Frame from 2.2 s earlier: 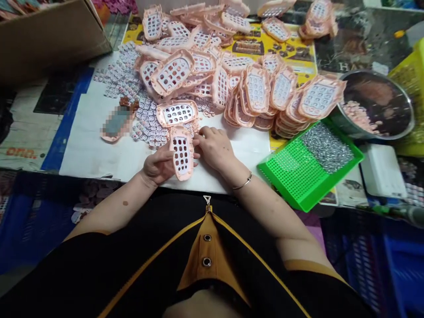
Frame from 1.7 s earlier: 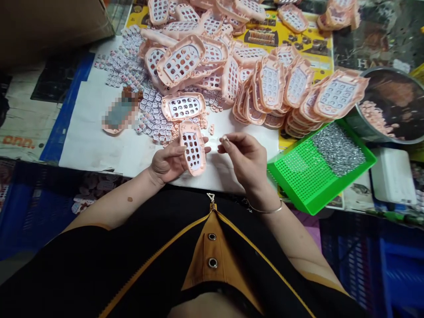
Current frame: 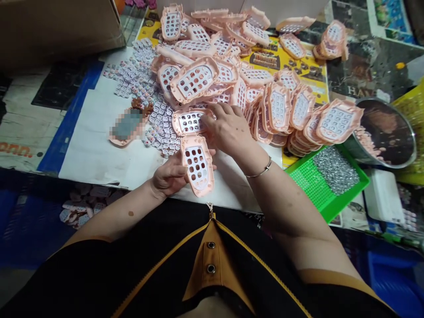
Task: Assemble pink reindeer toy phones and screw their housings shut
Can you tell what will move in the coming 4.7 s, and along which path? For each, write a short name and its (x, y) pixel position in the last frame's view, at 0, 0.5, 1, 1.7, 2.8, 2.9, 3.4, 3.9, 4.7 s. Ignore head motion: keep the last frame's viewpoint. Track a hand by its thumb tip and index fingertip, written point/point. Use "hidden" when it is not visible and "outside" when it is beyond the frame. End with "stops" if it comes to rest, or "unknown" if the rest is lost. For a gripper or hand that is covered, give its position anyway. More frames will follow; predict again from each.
pink phone front shell: (197, 164) (183, 158) (185, 160) (197, 170) (258, 172) (281, 177) (236, 173) (170, 173) (182, 165)
white keypad button sheet: hidden (213, 133) (216, 128) (214, 152) (408, 184) hidden hidden hidden hidden
left hand: (190, 169)/(203, 138) (174, 160)/(182, 126) (178, 163)/(188, 135) (194, 185)/(202, 156) (241, 171)/(245, 148) (260, 176)/(262, 149) (228, 166)/(229, 148) (161, 177)/(173, 149) (172, 167)/(185, 147)
right hand: (209, 124)/(200, 122) (219, 135)/(210, 128) (221, 128)/(216, 130) (217, 148)/(217, 146) (406, 192)/(392, 196) unknown

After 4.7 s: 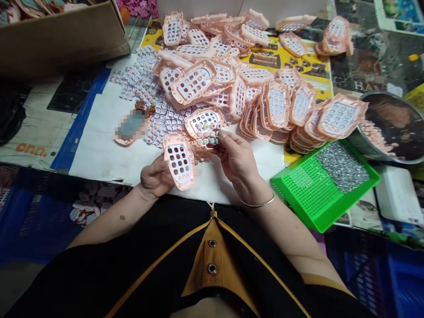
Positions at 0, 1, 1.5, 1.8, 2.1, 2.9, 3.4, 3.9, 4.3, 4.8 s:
pink phone front shell: (180, 161) (186, 159) (284, 99) stops
pink phone front shell: (203, 121) (203, 121) (203, 121) (205, 122) (206, 118) (199, 139) (185, 125) (186, 126) (196, 134) (201, 140)
white keypad button sheet: (208, 136) (187, 157) (284, 97) (287, 98) stops
small pink button strip: hidden hidden hidden hidden hidden hidden hidden (223, 145) (236, 161) (230, 157)
left hand: (170, 163)/(184, 145) (181, 156)/(195, 147) (216, 156)/(214, 144) (203, 137)/(201, 117) (208, 134)/(203, 104) (188, 140)/(208, 121) (190, 130)/(197, 119) (187, 126)/(198, 120) (191, 138)/(208, 129) (197, 143)/(210, 131)
right hand: (218, 130)/(214, 135) (193, 187)/(185, 176) (277, 115)/(274, 107) (276, 117)/(280, 102) (219, 128)/(209, 118) (210, 157)/(203, 153) (222, 140)/(215, 134) (227, 143)/(225, 140) (242, 161)/(239, 158) (234, 159)/(226, 157)

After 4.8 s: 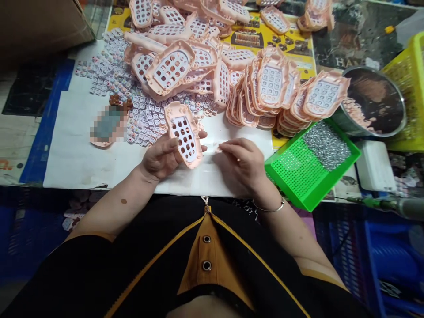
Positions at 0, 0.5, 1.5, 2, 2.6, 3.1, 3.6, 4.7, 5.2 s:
pink phone front shell: (184, 135) (184, 135) (157, 156) (167, 155) (197, 164) (192, 161) (341, 56) (302, 84) (302, 84)
white keypad button sheet: hidden hidden hidden (217, 139) (202, 156) (192, 158) (339, 56) (302, 84) (302, 84)
small pink button strip: (218, 149) (192, 157) hidden hidden hidden hidden hidden hidden hidden
left hand: (179, 138)/(194, 123) (180, 138)/(198, 129) (147, 159)/(167, 144) (159, 155)/(175, 138) (191, 165)/(202, 156) (188, 159)/(198, 154) (262, 151)/(258, 146) (180, 151)/(175, 130) (189, 91)/(165, 43)
right hand: (223, 150)/(214, 149) (202, 160)/(190, 158) (205, 110)/(196, 100) (227, 141)/(229, 133) (216, 166)/(211, 162) (195, 196)/(190, 175) (310, 91)/(310, 84) (188, 129)/(188, 117) (205, 113)/(200, 121)

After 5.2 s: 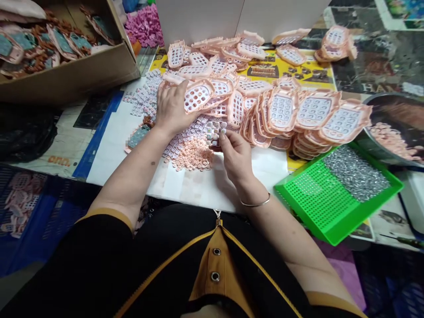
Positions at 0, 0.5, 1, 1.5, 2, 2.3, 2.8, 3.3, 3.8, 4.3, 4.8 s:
pink phone front shell: (195, 97) (186, 149) (194, 158) (201, 157) (207, 177) (205, 166) (200, 159) (207, 160) (203, 164) (187, 171) (186, 169)
white keypad button sheet: (215, 133) (220, 140) (218, 145) (214, 149) (221, 161) (222, 161) (211, 152) (208, 159) (202, 160) (187, 165) (185, 166)
left hand: (207, 113)/(191, 79) (187, 166)/(178, 128) (202, 175)/(185, 131) (213, 174)/(202, 137) (217, 193)/(218, 154) (218, 195)/(212, 144) (196, 159)/(210, 152) (213, 177)/(217, 160) (191, 169)/(212, 157) (172, 167)/(197, 154) (172, 170)/(194, 153)
right hand: (219, 133)/(215, 138) (225, 139)/(222, 144) (221, 145)/(223, 149) (218, 148)/(219, 151) (225, 163)/(220, 166) (226, 162)/(225, 166) (215, 160)/(209, 151) (210, 167)/(209, 158) (215, 178)/(203, 169) (206, 192)/(196, 177) (219, 147)/(211, 144)

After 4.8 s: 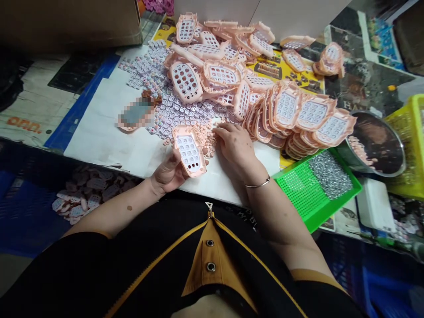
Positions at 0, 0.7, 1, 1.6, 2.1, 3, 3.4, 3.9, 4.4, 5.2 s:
pink phone front shell: (189, 151) (191, 152) (190, 150) (195, 156) (238, 135) (320, 113) stops
pink phone front shell: (186, 81) (186, 81) (186, 81) (186, 81) (186, 81) (186, 81) (186, 74) (212, 152) (193, 157) (195, 157)
white keypad button sheet: (188, 148) (190, 150) (189, 149) (195, 155) (238, 134) (320, 113) stops
small pink button strip: hidden (216, 168) (211, 167) (198, 173) hidden hidden hidden hidden hidden hidden
left hand: (177, 148)/(198, 136) (181, 150)/(197, 135) (183, 148)/(196, 135) (187, 160)/(205, 151) (208, 142)/(229, 145) (195, 132)/(190, 118) (196, 96)/(193, 76) (197, 136)/(204, 141) (195, 162)/(204, 136) (190, 158)/(204, 147)
right hand: (220, 136)/(212, 132) (240, 159)/(238, 162) (214, 168)/(218, 172) (209, 176)/(199, 175) (248, 167)/(242, 161) (269, 137)/(269, 127) (213, 157)/(211, 154) (216, 158)/(217, 146) (220, 147)/(211, 165) (234, 153)/(228, 149)

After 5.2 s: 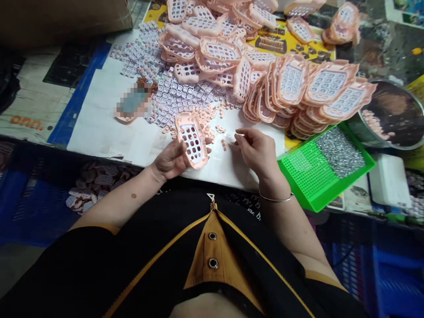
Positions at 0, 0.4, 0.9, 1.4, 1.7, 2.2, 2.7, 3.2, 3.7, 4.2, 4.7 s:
pink phone front shell: (192, 140) (191, 143) (191, 142) (192, 144) (190, 142) (191, 141) (190, 144) (188, 138) (302, 70) (300, 75) (300, 75)
pink phone front shell: (221, 52) (221, 52) (221, 52) (221, 52) (221, 52) (221, 52) (221, 52) (221, 52) (221, 52) (219, 50) (195, 112)
white keypad button sheet: hidden hidden hidden hidden hidden (214, 113) (195, 141) (188, 137) (302, 69) (300, 75) (300, 75)
small pink button strip: (225, 145) (223, 141) (196, 158) hidden hidden hidden hidden hidden hidden hidden hidden
left hand: (187, 141)/(203, 131) (188, 142)/(201, 133) (188, 146)/(204, 138) (186, 147)/(203, 136) (185, 149)/(202, 139) (187, 146)/(203, 135) (192, 152)/(201, 140) (183, 145)/(201, 136) (210, 144)/(215, 135) (215, 64)/(217, 58) (194, 124)/(190, 102)
right hand: (234, 137)/(229, 134) (222, 146)/(215, 146) (208, 160)/(193, 159) (217, 125)/(207, 118) (207, 100)/(202, 101) (219, 114)/(223, 112) (197, 148)/(192, 143) (200, 161)/(188, 150) (287, 86)/(283, 83) (222, 122)/(220, 112) (209, 137)/(201, 125)

